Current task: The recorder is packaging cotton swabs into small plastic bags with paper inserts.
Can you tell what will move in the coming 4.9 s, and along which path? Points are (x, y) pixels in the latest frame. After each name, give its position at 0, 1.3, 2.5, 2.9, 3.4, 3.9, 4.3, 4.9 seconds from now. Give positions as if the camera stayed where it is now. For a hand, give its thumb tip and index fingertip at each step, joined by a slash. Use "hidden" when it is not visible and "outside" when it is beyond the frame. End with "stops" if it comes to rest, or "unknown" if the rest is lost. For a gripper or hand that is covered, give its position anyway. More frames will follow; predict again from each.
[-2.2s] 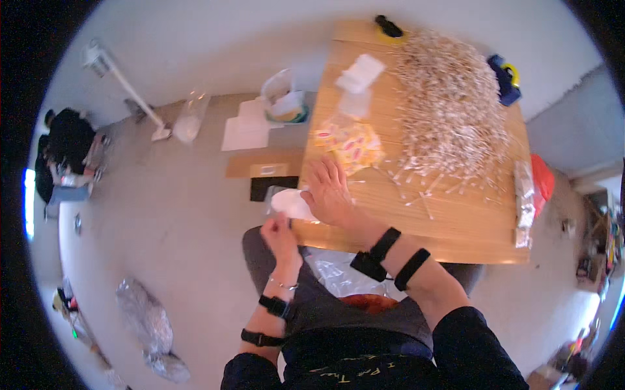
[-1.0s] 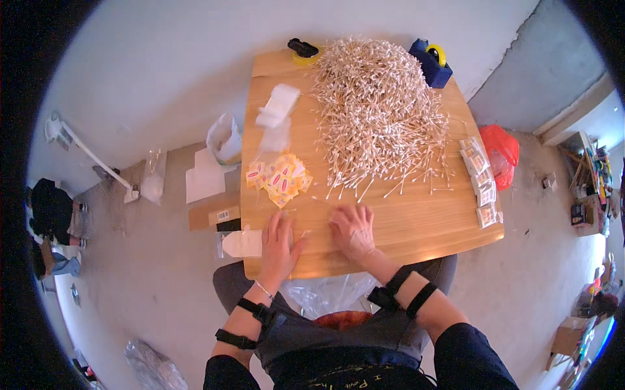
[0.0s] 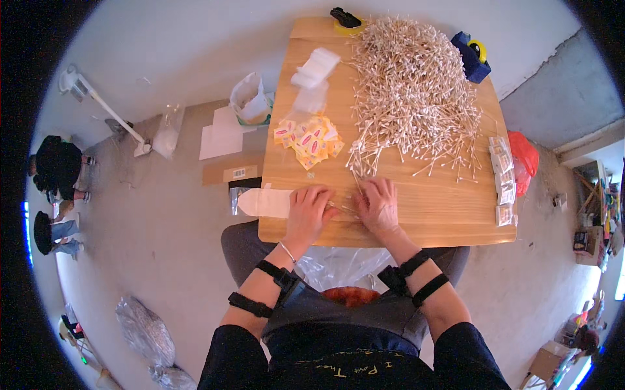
left hand: (338, 211)/(332, 192) (340, 216)/(338, 187) (343, 221)/(335, 192) (341, 221)/(334, 193) (343, 219)/(324, 188) (321, 203)/(303, 181) (312, 196)/(300, 176) (309, 193)/(308, 175)
right hand: (358, 199)/(359, 187) (359, 195)/(363, 180) (386, 174)/(395, 171) (386, 189)/(391, 185) (365, 183)/(367, 177) (363, 198)/(360, 187) (364, 192)/(362, 179) (360, 188)/(360, 174)

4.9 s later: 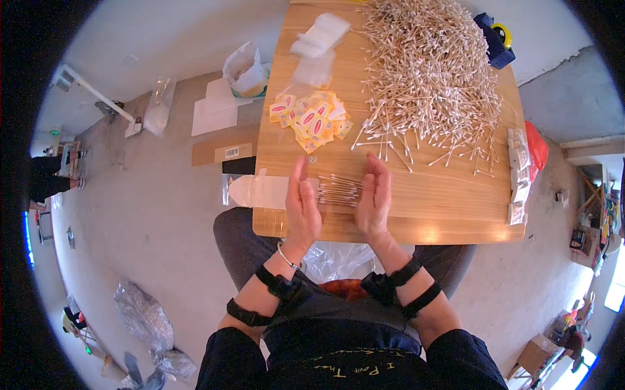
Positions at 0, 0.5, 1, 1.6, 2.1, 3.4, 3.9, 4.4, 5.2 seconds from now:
bunch of cotton swabs: (339, 190) (328, 190) (336, 193) (331, 197) (331, 199) (306, 193) (308, 191) (307, 193) (301, 194)
left hand: (310, 183)/(308, 160) (303, 187)/(306, 162) (309, 191)/(313, 164) (304, 189)/(312, 162) (290, 188)/(302, 162) (274, 181)/(291, 156) (261, 177)/(286, 156) (273, 179)/(295, 156) (266, 183)/(284, 162)
right hand: (368, 176)/(368, 160) (350, 177)/(348, 163) (360, 180)/(354, 163) (346, 183)/(341, 170) (337, 206)/(358, 168) (322, 183)/(321, 167) (315, 197)/(324, 165) (318, 185)/(324, 161) (301, 225)/(315, 182)

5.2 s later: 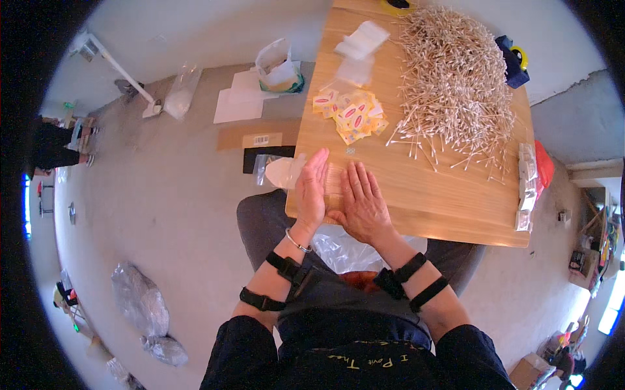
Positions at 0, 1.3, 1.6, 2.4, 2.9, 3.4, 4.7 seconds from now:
left hand: (305, 166)/(321, 151) (350, 216)/(337, 185) (353, 215)/(337, 182) (354, 208)/(335, 176) (354, 201)/(334, 171) (337, 193)/(334, 167) (327, 186)/(324, 163)

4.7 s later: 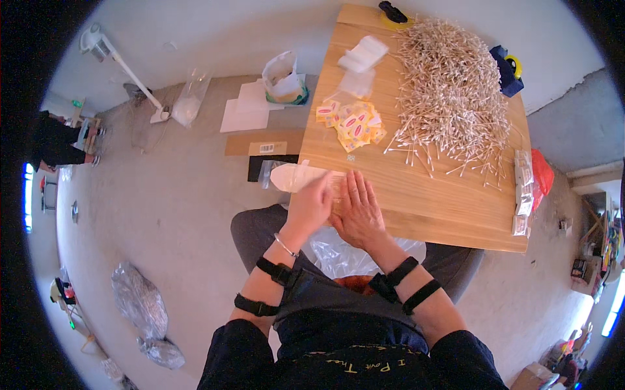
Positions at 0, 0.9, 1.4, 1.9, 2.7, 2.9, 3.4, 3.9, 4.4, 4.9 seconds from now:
small clear plastic bag: (272, 175) (272, 175) (272, 175) (272, 175) (272, 175) (272, 175) (272, 175) (284, 179) (288, 181) (291, 179)
bunch of cotton swabs: (338, 190) (333, 187) (333, 185) (326, 184) (322, 185) (322, 184) (319, 181) (302, 180) (299, 181) (296, 179)
left hand: (329, 191)/(327, 170) (326, 176)/(331, 160) (325, 178)/(333, 160) (309, 170)/(318, 153) unknown

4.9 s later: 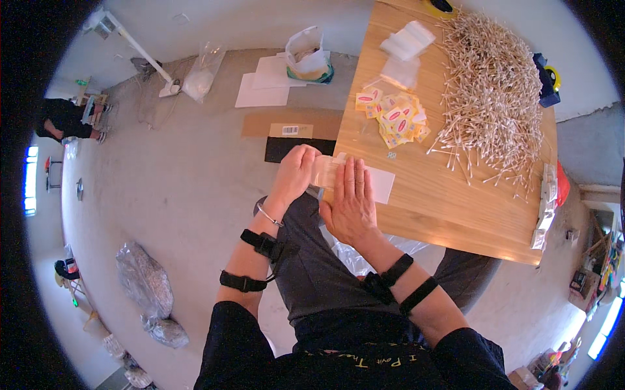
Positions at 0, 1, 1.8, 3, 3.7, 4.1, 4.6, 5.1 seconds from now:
left hand: (315, 149)/(315, 155) (299, 144)/(310, 157) (311, 157)/(321, 160) (317, 149)/(318, 163) (316, 149)/(319, 161) (316, 150)/(315, 161) (317, 150)/(316, 164) (322, 151)/(319, 163)
right hand: (324, 202)/(345, 167) (311, 198)/(334, 160) (306, 194)/(330, 155) (324, 197)/(352, 163) (317, 216)/(342, 181) (314, 208)/(342, 172) (309, 209)/(335, 170) unknown

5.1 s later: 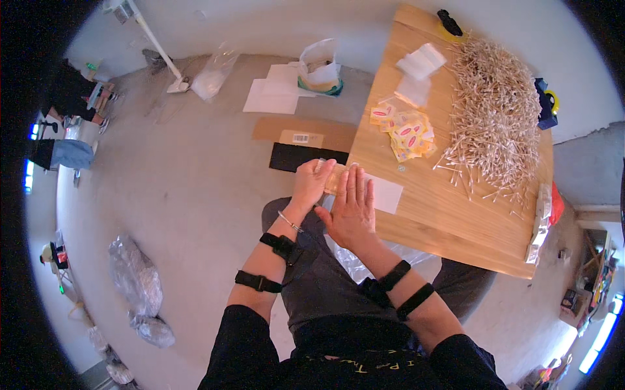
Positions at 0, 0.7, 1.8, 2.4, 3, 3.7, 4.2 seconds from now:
yellow and pink paper insert: hidden (409, 142) (345, 182) (348, 184) (340, 179) stops

